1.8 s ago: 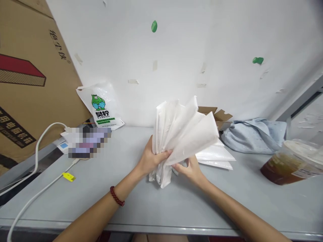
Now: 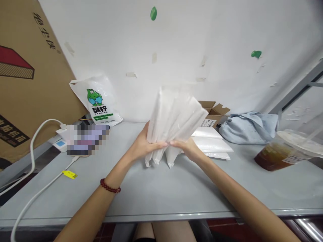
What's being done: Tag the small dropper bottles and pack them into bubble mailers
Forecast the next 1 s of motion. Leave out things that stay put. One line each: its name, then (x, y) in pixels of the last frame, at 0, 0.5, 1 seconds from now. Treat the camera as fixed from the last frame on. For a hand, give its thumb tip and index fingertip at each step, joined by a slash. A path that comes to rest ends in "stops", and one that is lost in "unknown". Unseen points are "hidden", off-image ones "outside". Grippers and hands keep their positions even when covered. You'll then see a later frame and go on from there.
left hand: (166, 143)/(161, 122) (159, 150)/(161, 138) (168, 155)/(169, 130)
right hand: (169, 141)/(166, 129) (164, 150)/(163, 138) (159, 158)/(160, 138)

